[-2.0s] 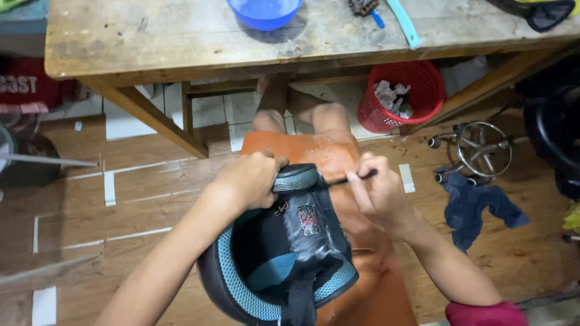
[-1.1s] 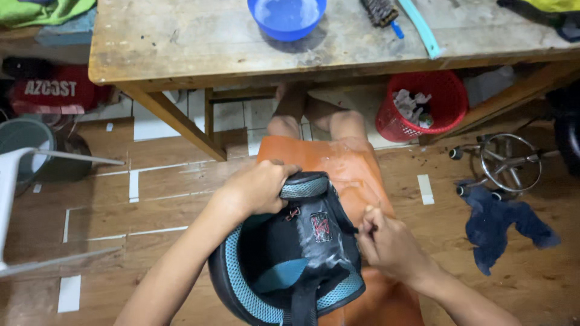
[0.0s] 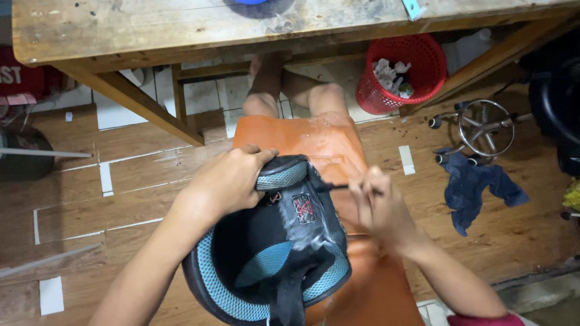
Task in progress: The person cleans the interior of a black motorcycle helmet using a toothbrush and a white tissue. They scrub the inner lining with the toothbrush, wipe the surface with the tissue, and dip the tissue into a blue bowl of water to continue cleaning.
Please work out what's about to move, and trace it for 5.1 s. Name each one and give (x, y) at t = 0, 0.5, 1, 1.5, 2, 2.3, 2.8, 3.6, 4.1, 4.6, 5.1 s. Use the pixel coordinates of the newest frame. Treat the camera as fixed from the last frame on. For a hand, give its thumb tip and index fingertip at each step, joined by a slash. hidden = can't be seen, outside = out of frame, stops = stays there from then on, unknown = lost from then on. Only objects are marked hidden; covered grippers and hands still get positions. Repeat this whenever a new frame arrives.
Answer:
black motorcycle helmet with blue lining: (266, 243) (256, 243) (248, 233) (248, 237) (248, 257) (255, 257) (259, 251) (265, 250) (272, 243) (270, 235) (268, 237)
black toothbrush: (344, 187) (423, 154) outside outside (381, 219) (374, 237) (364, 230) (362, 192) (338, 174) (325, 165) (336, 159)
left hand: (259, 195)/(275, 157) (246, 198)/(263, 161) (237, 201)/(252, 161) (244, 202)/(255, 158) (267, 197)/(279, 166) (284, 213)/(293, 176) (277, 204)/(289, 171) (292, 198)/(294, 166) (301, 175)/(303, 157) (299, 158)/(305, 152) (300, 159)/(304, 155)
right hand: (357, 192)/(368, 203) (438, 148)/(482, 148) outside outside (381, 222)/(403, 217) (383, 234)/(401, 234) (373, 220)/(385, 210) (366, 192)/(385, 183) (348, 179)/(347, 186) (321, 171)/(341, 183) (339, 163)/(354, 172)

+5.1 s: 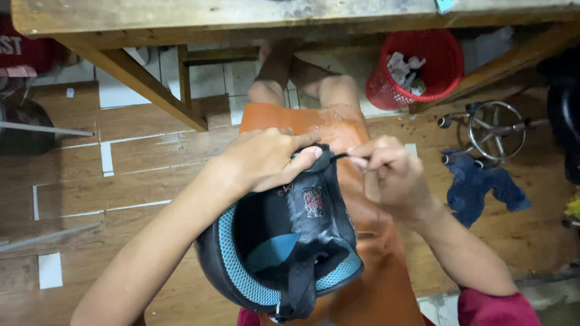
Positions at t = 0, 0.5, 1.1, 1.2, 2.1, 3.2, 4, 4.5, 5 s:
black motorcycle helmet with blue lining: (277, 234) (280, 232) (277, 238) (275, 241) (272, 239) (278, 244) (261, 239) (249, 241) (279, 248)
black toothbrush: (353, 157) (340, 172) (364, 217) (378, 227) (381, 209) (383, 196) outside outside (373, 240)
left hand: (317, 155)/(318, 150) (319, 157)/(319, 153) (311, 168)/(316, 153) (306, 171)/(314, 153) (234, 228)/(233, 181) (223, 215)/(243, 178) (244, 212)/(233, 161) (172, 223)/(237, 165) (247, 212)/(274, 180)
right hand: (356, 161)/(372, 171) (348, 172)/(346, 175) (373, 221)/(387, 213) (386, 229)/(405, 224) (376, 213)/(384, 192) (391, 176)/(408, 192) outside outside (387, 210)/(403, 230)

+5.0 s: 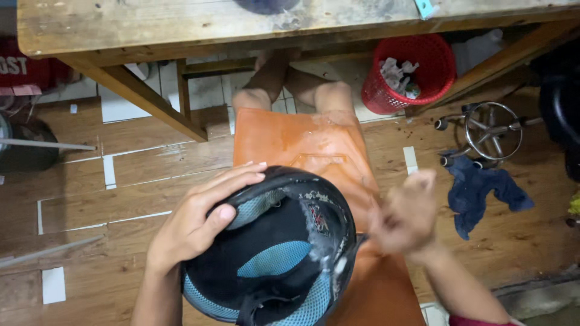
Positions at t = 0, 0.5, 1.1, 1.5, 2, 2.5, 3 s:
black motorcycle helmet with blue lining: (268, 248) (278, 247) (282, 245) (280, 246) (281, 247) (276, 248) (273, 246)
black toothbrush: (362, 239) (375, 220) (366, 231) (367, 248) (364, 243) (367, 242) (375, 211)
left hand: (235, 214)/(263, 183) (239, 216)/(265, 186) (237, 216)/(263, 186) (233, 222)/(259, 191) (234, 221)/(259, 191) (225, 218)/(250, 187) (218, 212)/(245, 184)
right hand: (375, 209)/(391, 229) (384, 198)/(400, 215) (375, 213)/(386, 223) (374, 219)/(395, 238) (374, 223)/(396, 243) (374, 220)/(395, 239) (383, 189)/(406, 208)

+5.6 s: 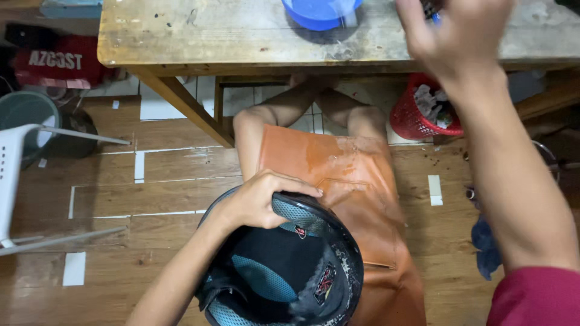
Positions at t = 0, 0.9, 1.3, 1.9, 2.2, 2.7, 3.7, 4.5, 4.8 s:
black motorcycle helmet with blue lining: (281, 263) (298, 270) (300, 269) (296, 268) (292, 267) (291, 269) (284, 271) (285, 268) (280, 262)
black toothbrush: (390, 7) (394, 242) (400, 256) (392, 242) (385, 238) (395, 223) (379, 248) (355, 297) (406, 230)
left hand: (299, 222)/(320, 201) (331, 227)/(350, 209) (335, 226)/(353, 206) (329, 223)/(343, 201) (323, 222)/(339, 199) (313, 225)/(332, 200) (269, 221)/(287, 190) (270, 214)/(288, 184) (265, 214)/(277, 183)
right hand: (409, 22)/(439, 44) (392, 238)/(415, 247) (409, 243)/(426, 257) (397, 231)/(416, 245) (385, 230)/(408, 238) (391, 215)/(420, 227) (380, 241)/(401, 236) (357, 265)/(375, 280) (409, 205)/(425, 225)

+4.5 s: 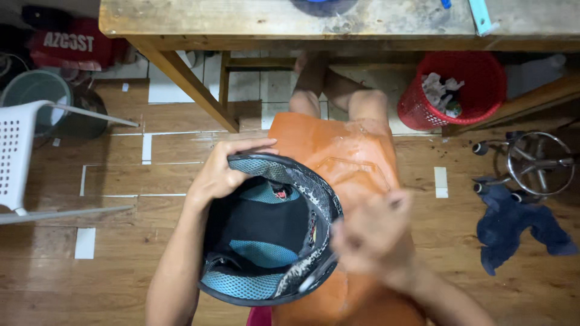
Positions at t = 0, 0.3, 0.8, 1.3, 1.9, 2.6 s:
black motorcycle helmet with blue lining: (270, 230) (267, 226) (262, 219) (264, 214) (283, 225) (294, 220)
black toothbrush: (335, 256) (394, 198) (380, 94) outside (386, 228) (402, 163)
left hand: (257, 178)/(277, 149) (253, 179)/(266, 148) (244, 173)/(263, 139) (289, 179)/(297, 132) (328, 166)/(340, 144) (344, 153)/(351, 138)
right hand: (339, 226)/(356, 240) (398, 172)/(413, 192) unknown

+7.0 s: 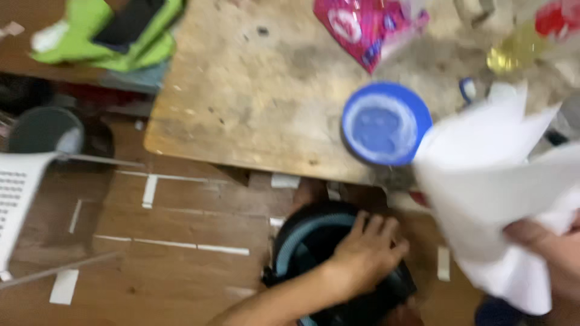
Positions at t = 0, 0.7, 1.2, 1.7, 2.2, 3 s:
black motorcycle helmet with blue lining: (337, 267) (375, 281) (382, 282) (386, 289) (389, 289) (389, 299)
white tissue: (498, 195) outside (378, 307) (384, 319) (375, 315) (370, 315)
left hand: (379, 273)/(402, 250) (367, 247)/(378, 225) (375, 254)/(387, 231) (378, 265)/(396, 247) (376, 273)/(400, 254) (368, 272)/(390, 248)
right hand: (509, 233)/(531, 205) outside (348, 324)/(349, 290) outside/(349, 294) outside/(332, 321) (349, 309)/(354, 302)

